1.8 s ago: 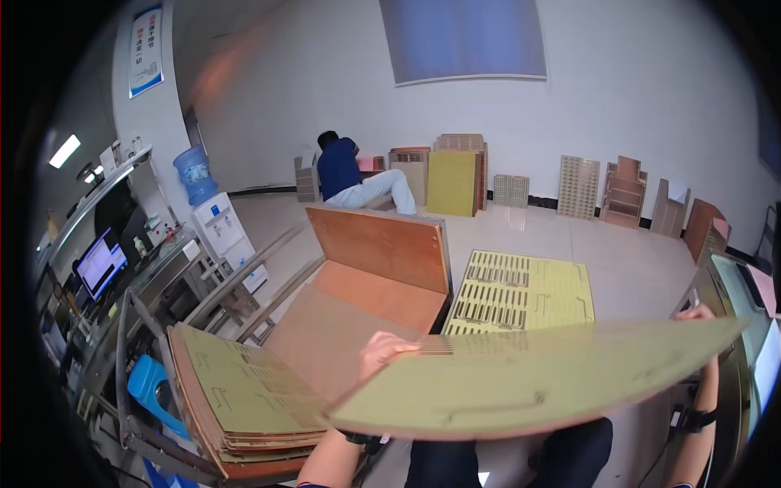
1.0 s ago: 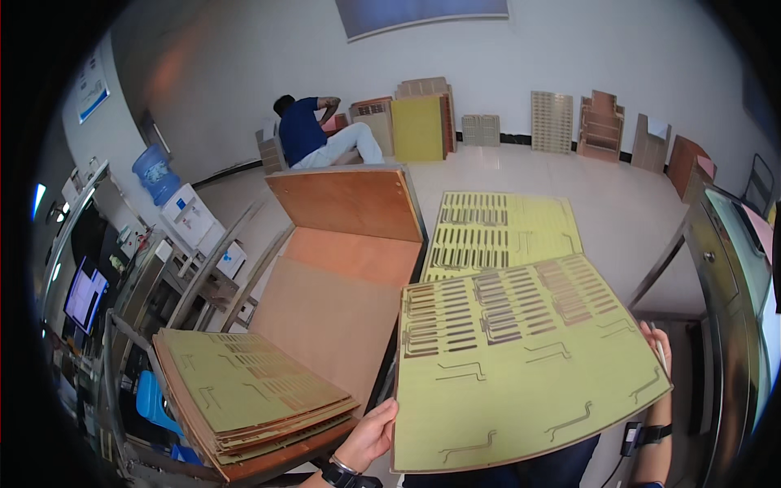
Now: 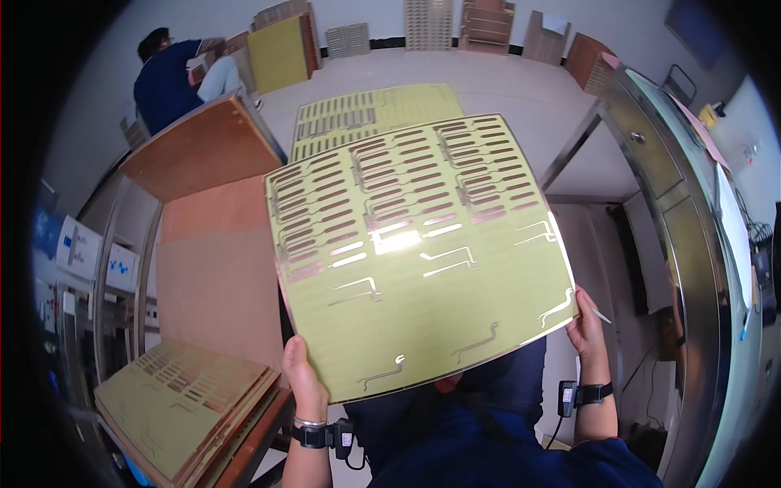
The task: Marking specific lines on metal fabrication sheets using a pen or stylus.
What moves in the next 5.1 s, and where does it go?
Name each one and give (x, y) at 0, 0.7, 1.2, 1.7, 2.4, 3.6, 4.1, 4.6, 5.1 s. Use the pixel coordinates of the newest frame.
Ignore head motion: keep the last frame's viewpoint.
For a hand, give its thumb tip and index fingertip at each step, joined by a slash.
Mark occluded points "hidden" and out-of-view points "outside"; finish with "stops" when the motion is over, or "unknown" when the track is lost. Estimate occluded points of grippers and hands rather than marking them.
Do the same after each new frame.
yellow-green sheet with copper traces: (421, 250) (419, 252) (416, 257) (416, 258) (407, 241) (296, 158) (178, 241) (167, 402) (187, 372)
white pen-like stylus: (598, 314) (551, 337) (464, 374) (462, 371) (597, 277) (538, 170) (243, 238) (247, 395) (496, 191)
left hand: (297, 336)/(309, 337) (295, 340)/(308, 341) (300, 340)/(315, 339) (301, 340)/(316, 340) (304, 343)/(318, 348) (207, 331)/(188, 312) (332, 378)/(341, 363) (344, 395)/(356, 378) (280, 286)/(291, 281)
right hand: (584, 291)/(570, 284) (531, 326)/(525, 305) (455, 372)/(440, 364) (453, 365)/(439, 357) (592, 258)/(585, 244) (498, 134)/(477, 129) (217, 217)/(223, 223) (250, 416)/(229, 400) (480, 178)/(480, 165)

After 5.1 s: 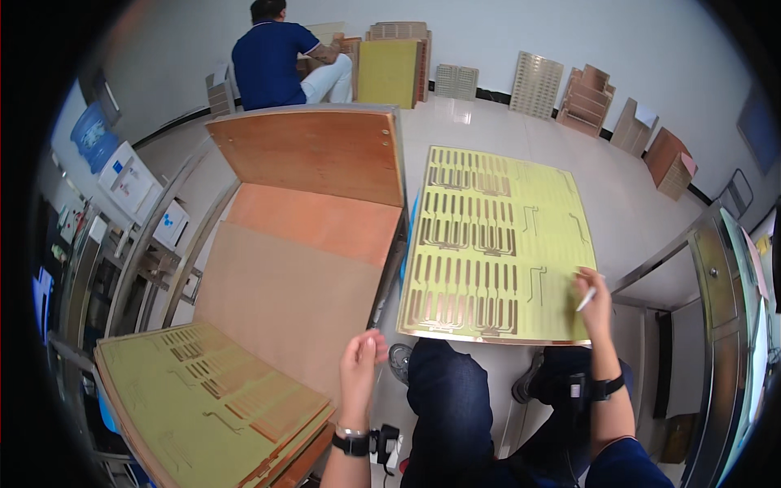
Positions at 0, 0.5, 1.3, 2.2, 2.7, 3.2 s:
yellow-green sheet with copper traces: (500, 242) (503, 249) (535, 279) (515, 295) (516, 290) (514, 287)
white pen-like stylus: (587, 298) (611, 308) (635, 365) (581, 417) (576, 403) (576, 395)
left hand: (369, 338)/(377, 333) (389, 306)/(401, 309) (378, 316)/(390, 322) (391, 332)/(405, 342) (388, 326)/(403, 336) (386, 321)/(401, 329)
right hand: (577, 283)/(580, 270) (600, 301)/(604, 304) (633, 344)/(625, 341) (575, 408)/(577, 393) (568, 392)/(575, 378) (567, 385)/(572, 369)

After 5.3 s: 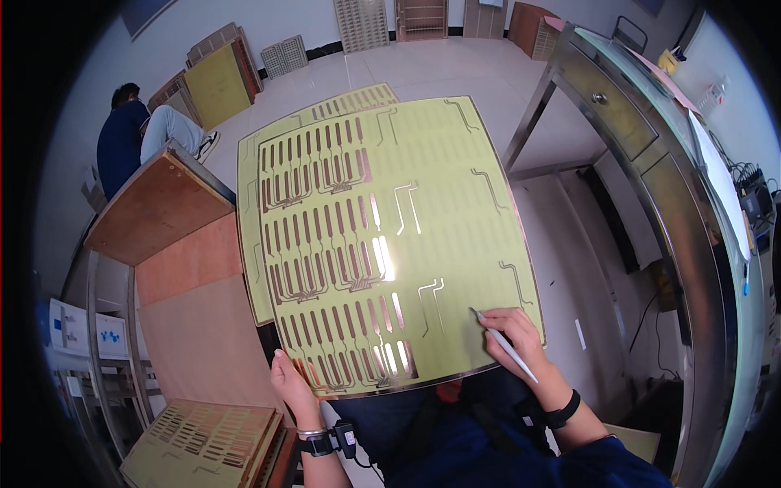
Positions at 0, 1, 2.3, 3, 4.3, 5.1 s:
yellow-green sheet with copper traces: (393, 244) (383, 245) (274, 238) (262, 241) (251, 228) (355, 233)
white pen-like stylus: hidden (573, 338) (575, 307) hidden (550, 238) (565, 180)
left hand: (276, 351)/(295, 353) (269, 354)/(283, 350) (268, 400)/(258, 409) (289, 389)/(288, 403) (285, 402)/(282, 417) (295, 339)/(306, 345)

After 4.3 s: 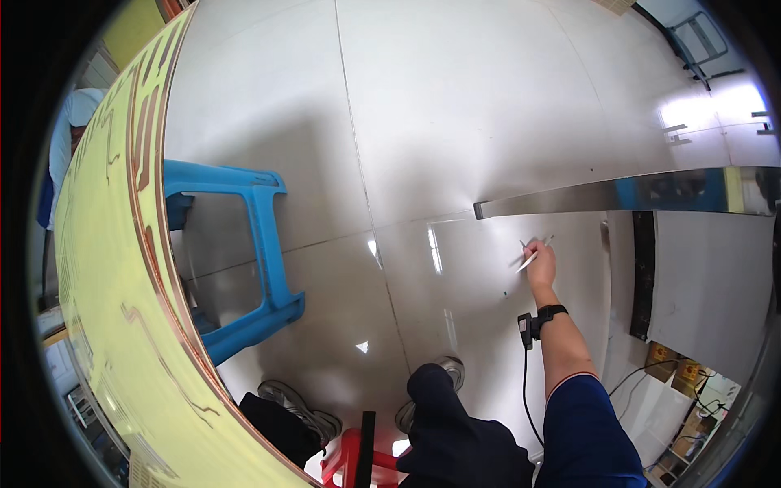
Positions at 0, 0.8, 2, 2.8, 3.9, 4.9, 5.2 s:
yellow-green sheet with copper traces: (110, 293) (201, 290) (170, 342) (176, 438) outside (301, 405) (295, 390)
white pen-like stylus: (528, 260) (569, 337) hidden outside outside outside outside
left hand: outside (164, 457)/(180, 440) (173, 406)/(198, 401) (178, 444)/(196, 434) outside/(234, 487) (194, 476)/(210, 457) (195, 469)/(209, 455)
right hand: (525, 251)/(530, 249) (539, 317)/(534, 316) unknown

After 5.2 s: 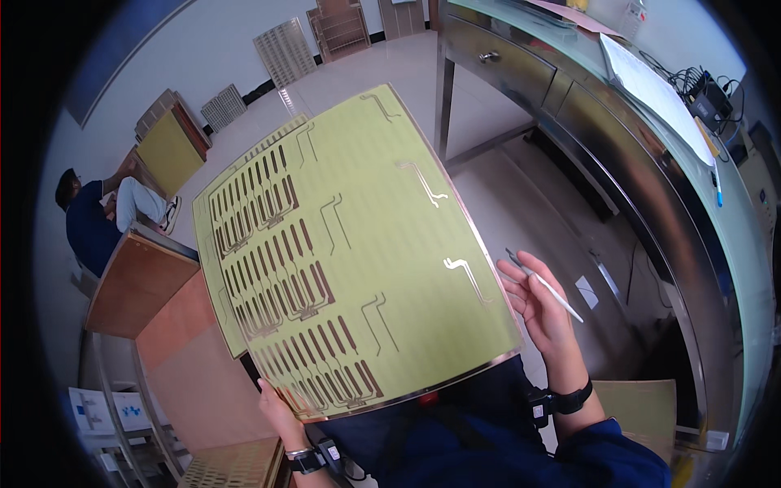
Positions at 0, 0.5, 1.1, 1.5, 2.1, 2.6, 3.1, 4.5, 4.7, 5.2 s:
yellow-green sheet with copper traces: (351, 256) (344, 253) (334, 265) (327, 266) (325, 265) (329, 263) hidden (328, 261) stops
white pen-like stylus: (545, 285) (527, 279) (484, 302) (491, 307) (493, 315) (487, 297) (488, 296) (490, 287) (491, 283) (488, 279)
left hand: (260, 380)/(278, 373) (256, 383)/(273, 376) (248, 384)/(266, 378) stops
right hand: (534, 273)/(518, 255) (507, 266)/(498, 249) (465, 287)/(464, 274) (468, 294)/(469, 279) (469, 305)/(472, 296) (467, 285)/(471, 278) (467, 283)/(470, 274) (466, 277)/(469, 267) (467, 272)/(470, 260) (463, 266)/(467, 257)

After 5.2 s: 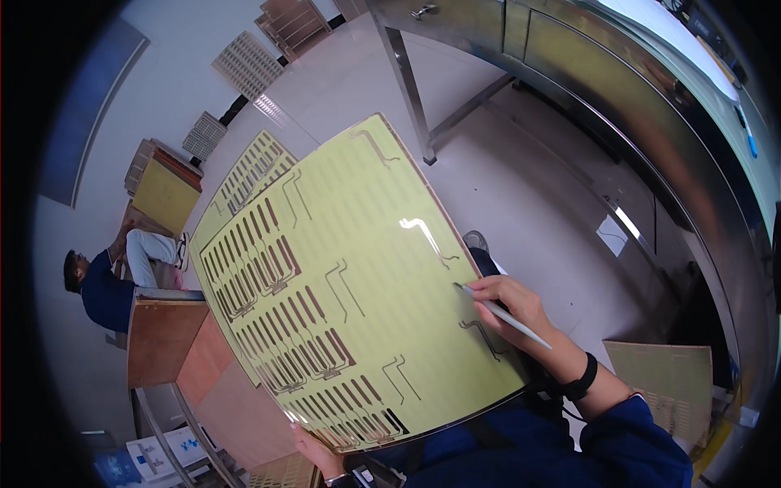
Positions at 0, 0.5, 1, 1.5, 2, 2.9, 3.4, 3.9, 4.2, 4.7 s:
white pen-like stylus: (505, 317) (507, 318) (508, 316) (509, 315) (494, 308) (488, 311) (486, 312) (488, 285) (471, 264) (453, 282)
right hand: (478, 304)/(481, 296) (479, 305)/(482, 299) (480, 303)/(483, 297) (482, 302)/(485, 296) (463, 297)/(464, 286) (459, 298)/(459, 291) (457, 298)/(456, 292) (438, 279)/(438, 271) (426, 258)/(428, 248) (424, 265)/(426, 257)

